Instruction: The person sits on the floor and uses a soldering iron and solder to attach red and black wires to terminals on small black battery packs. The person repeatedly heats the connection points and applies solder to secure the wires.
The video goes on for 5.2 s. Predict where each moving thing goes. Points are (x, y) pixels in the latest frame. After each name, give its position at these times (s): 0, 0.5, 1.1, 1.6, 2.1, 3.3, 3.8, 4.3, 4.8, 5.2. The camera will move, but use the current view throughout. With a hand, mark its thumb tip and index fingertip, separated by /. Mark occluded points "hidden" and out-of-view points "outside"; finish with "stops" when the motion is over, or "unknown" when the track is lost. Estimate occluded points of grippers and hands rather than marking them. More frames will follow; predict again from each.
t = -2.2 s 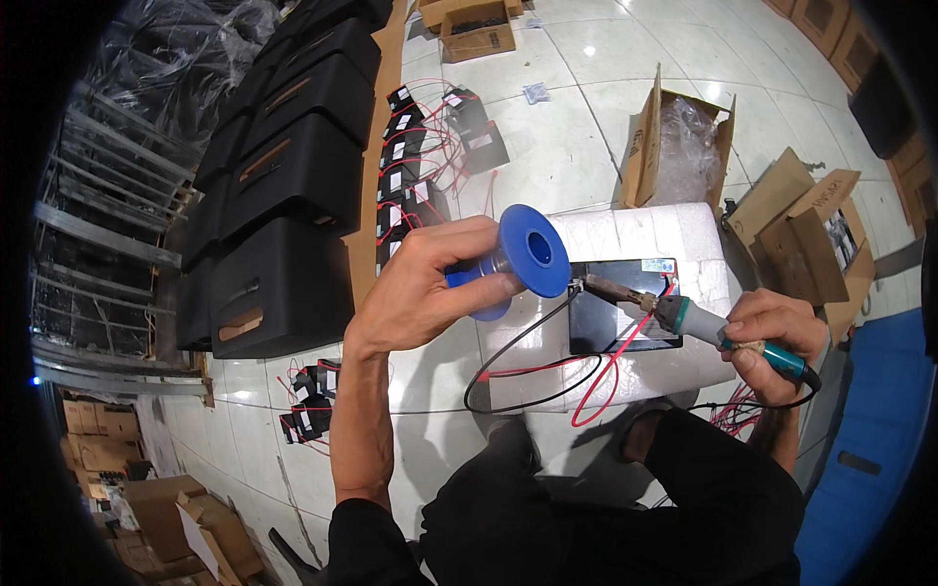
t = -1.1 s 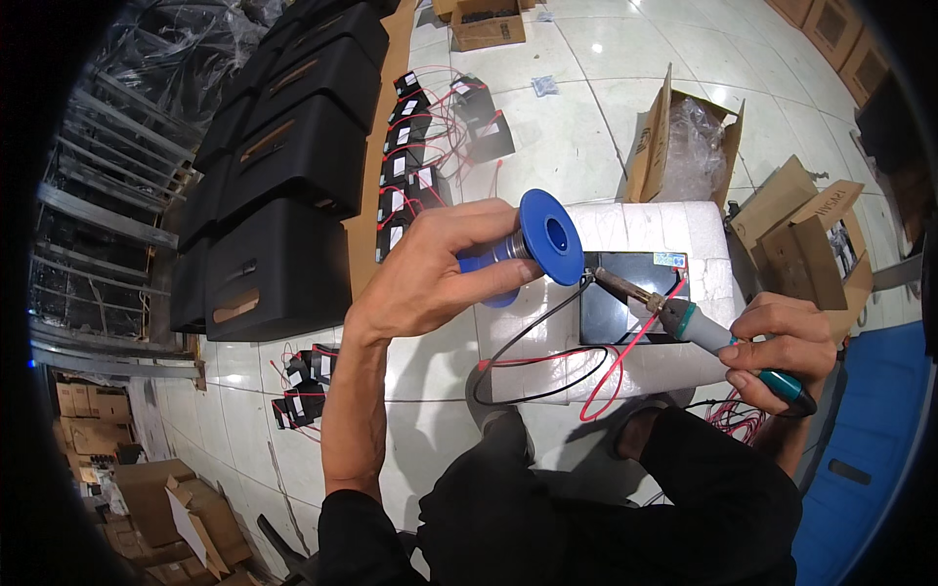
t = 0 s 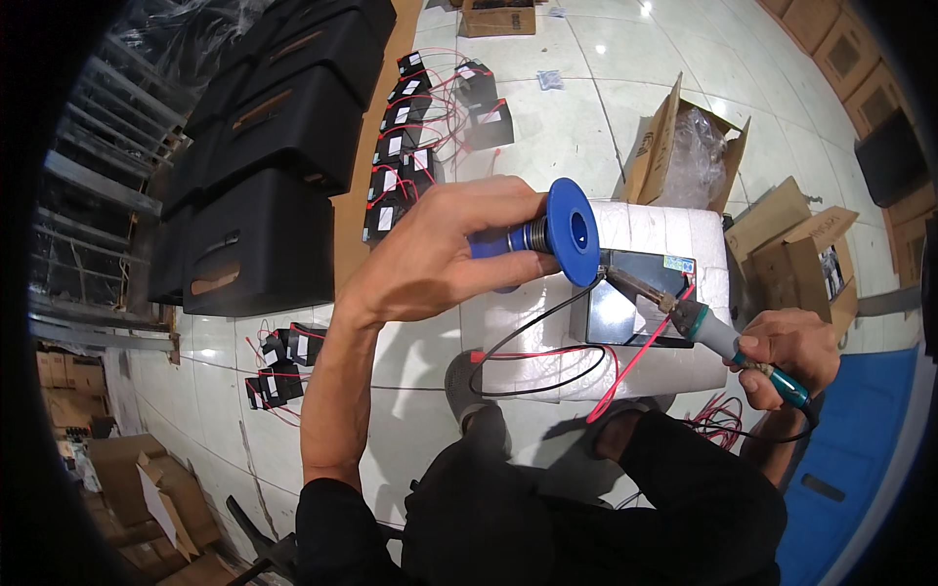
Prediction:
blue solder spool: (545, 236) (545, 237) (538, 231) (532, 235) (508, 236) hidden hidden (405, 376) hidden hidden
teal and grey soldering iron: (709, 330) (707, 336) (714, 326) (708, 330) (708, 333) (693, 333) (744, 309) (794, 321) (774, 334) (765, 333)
black and red wire lead: (473, 375) (473, 375) (473, 375) (473, 375) (473, 375) (473, 375) (473, 375) (473, 375) (562, 322) (520, 354)
left hand: (541, 278)/(548, 235) (549, 277)/(556, 239) (539, 275)/(550, 232) (534, 277)/(547, 233) (513, 280)/(518, 236) (450, 368)/(454, 371) (448, 366)/(452, 369) (390, 365)/(395, 374) (546, 314)/(534, 300) (545, 321)/(538, 328)
right hand: (735, 382)/(747, 346) (726, 385)/(740, 358) (739, 369)/(748, 343) (729, 378)/(741, 353) (729, 382)/(740, 359) (717, 375)/(722, 361) (761, 370)/(772, 337) (814, 377)/(814, 340) (794, 393)/(793, 358) (784, 392)/(782, 357)

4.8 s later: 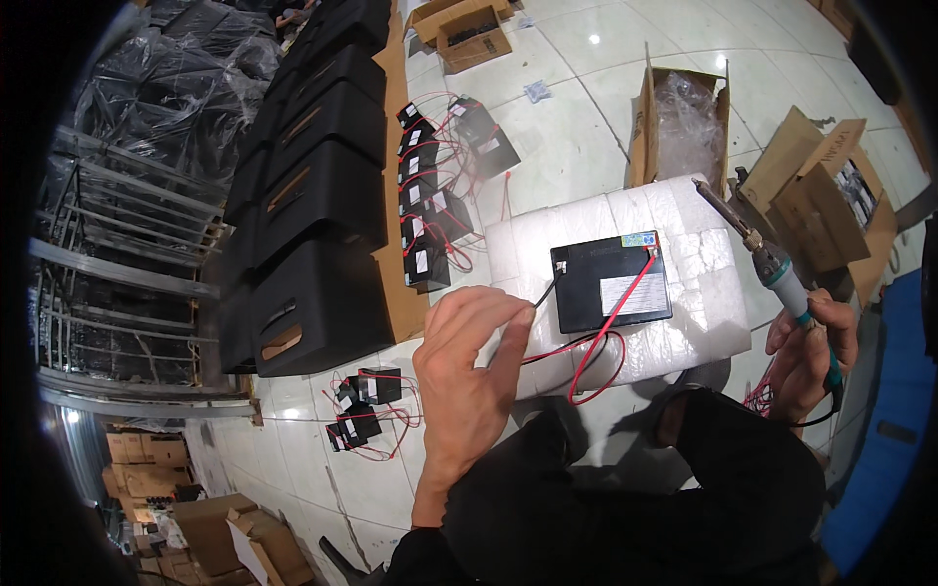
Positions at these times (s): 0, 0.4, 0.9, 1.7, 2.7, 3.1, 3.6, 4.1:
teal and grey soldering iron: (780, 281) (768, 283) (765, 282) (885, 359) (793, 322) (837, 317) (729, 229) (721, 233)
black and red wire lead: (525, 319) (495, 352) (487, 347) (493, 389) (482, 397) (493, 394) (538, 382) (513, 390)
left hand: (531, 316)/(519, 306) (529, 322)/(530, 329) (500, 322)/(515, 307) (453, 314)/(462, 308) (433, 324)/(443, 312) (459, 326)/(458, 310) (502, 307)/(519, 307) (482, 333)/(496, 328)
right hand: (814, 340)/(808, 301) (802, 341)/(795, 303) (802, 338)/(795, 301) (902, 392)/(897, 370) (793, 302)/(786, 305) (842, 314)/(837, 303) (793, 214)/(759, 220) (774, 205)/(745, 218)

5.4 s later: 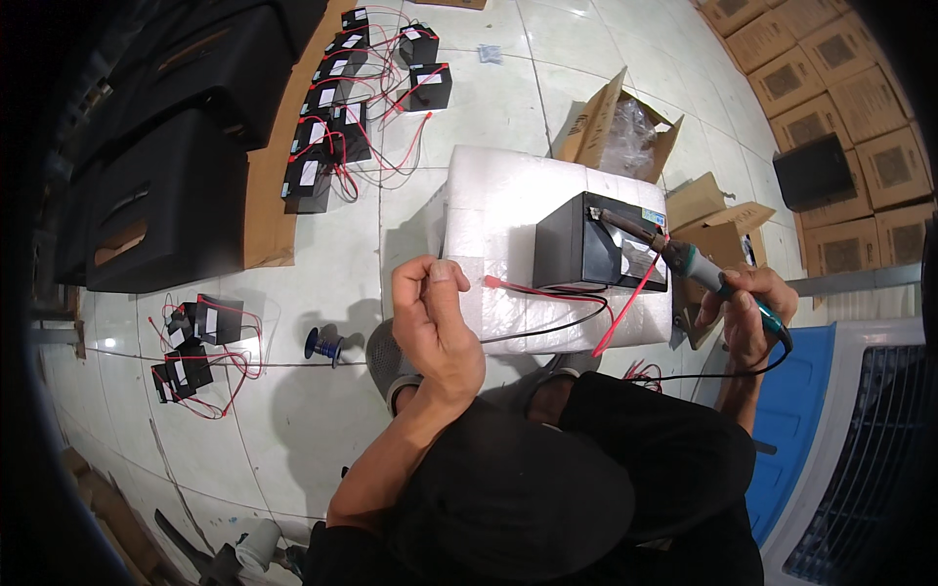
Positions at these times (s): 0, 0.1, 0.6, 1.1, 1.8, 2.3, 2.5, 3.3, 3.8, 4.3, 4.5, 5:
teal and grey soldering iron: (696, 268) (697, 268) (711, 266) (625, 257) (639, 255) (698, 269) (687, 272) (680, 276) (682, 269) (686, 261) (687, 253) (691, 238)
black and red wire lead: (495, 340) (495, 340) (500, 340) (501, 338) (510, 336) (546, 332) (542, 333) (548, 331) stops
left hand: (437, 268)/(447, 270) (443, 268)/(452, 267) (465, 267)/(461, 264) (480, 268)/(473, 263) (493, 269)/(486, 261) (543, 263)/(539, 253) (532, 266)/(530, 254) (537, 265)/(535, 253) (540, 270)/(536, 253) (547, 268)/(541, 259) stops
right hand: (738, 298)/(722, 274) (735, 301)/(723, 277) (753, 311)/(747, 284) (668, 292)/(661, 273) (690, 288)/(678, 267) (744, 301)/(728, 280) (732, 306)/(716, 286) (719, 309)/(708, 292) (724, 296)/(709, 282) (733, 281)/(713, 266) (735, 267)/(712, 257) (737, 235)/(713, 238)

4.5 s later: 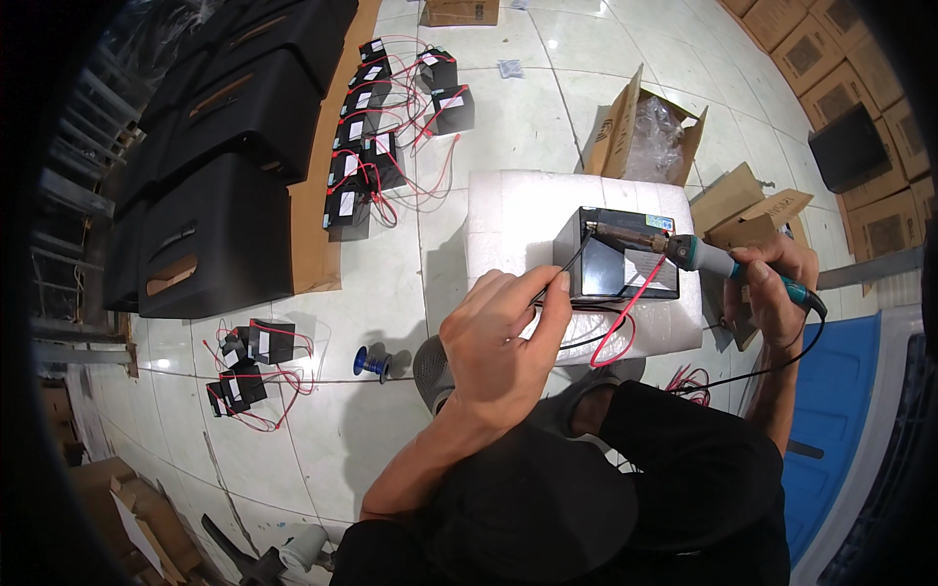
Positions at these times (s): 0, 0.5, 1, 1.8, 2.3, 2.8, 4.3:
teal and grey soldering iron: (703, 256) (707, 240) (706, 243) (703, 241) (704, 239) (706, 238) (753, 232)
black and red wire lead: (564, 346) (565, 345) (573, 343) (576, 345) (577, 348) (577, 350) (490, 384)
left hand: (559, 285)/(551, 277) (559, 286)/(550, 276) (567, 293)/(564, 279) (569, 299)/(567, 284) (570, 299)/(568, 286) (572, 295)/(570, 281) (412, 338)/(415, 320)
right hand: (753, 267)/(731, 258) (754, 232)/(732, 237) (747, 247)/(731, 240) (750, 247)/(731, 238) (752, 247)/(732, 237) (751, 242)/(732, 236) (812, 235)/(782, 236)

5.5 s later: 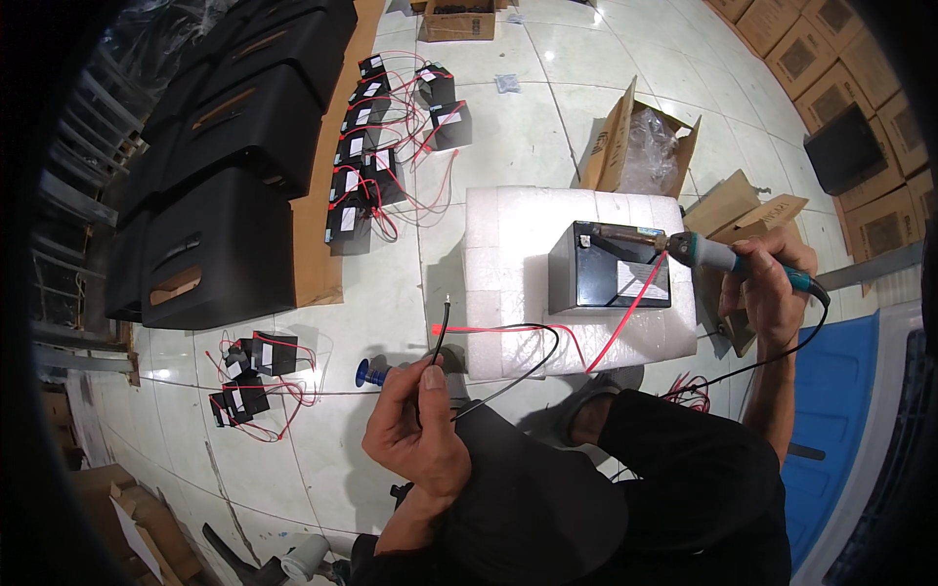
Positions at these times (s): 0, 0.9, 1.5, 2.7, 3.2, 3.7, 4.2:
black and red wire lead: (484, 400) (485, 399) (483, 401) (484, 403) (485, 401) (486, 400) (525, 371)
left hand: (423, 374)/(427, 359) (430, 372)/(430, 354) (427, 373)/(429, 356) (440, 373)/(433, 358) (439, 371)/(434, 356) (442, 368)/(438, 355) (501, 345)/(496, 325)

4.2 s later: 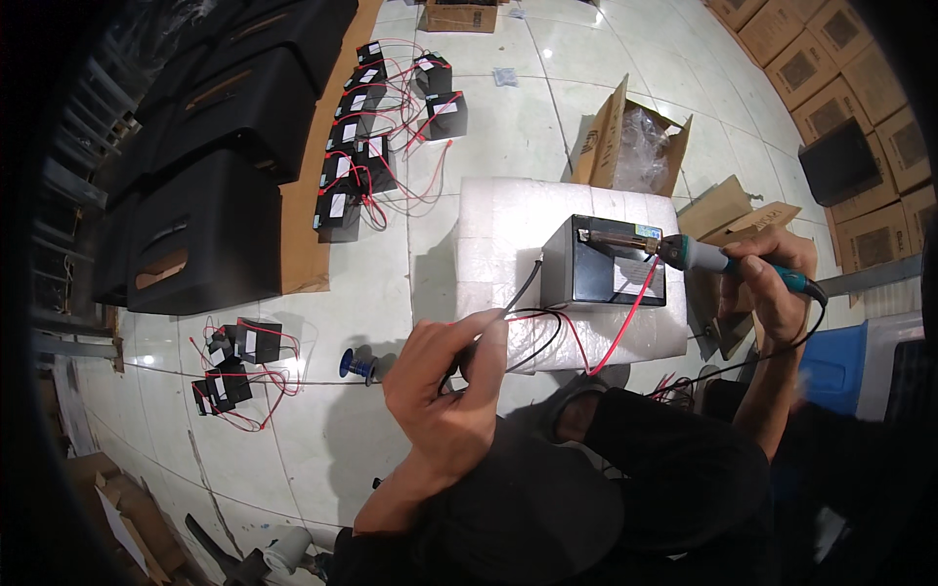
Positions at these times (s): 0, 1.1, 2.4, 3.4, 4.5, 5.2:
teal and grey soldering iron: (699, 255) (780, 264) (730, 286) (692, 282) (679, 309) (679, 307)
black and red wire lead: (516, 365) (512, 344) (535, 344) stops
left hand: (492, 336)/(488, 316) (522, 324)/(509, 308) (422, 392)/(425, 389) (375, 403)/(381, 403) (384, 409)/(390, 408) (386, 403)/(392, 401)
right hand: (747, 261)/(730, 257) (822, 308)/(806, 279) (780, 311)/(759, 294) (744, 297)/(721, 289) (705, 350)/(701, 336) (700, 363)/(695, 339)

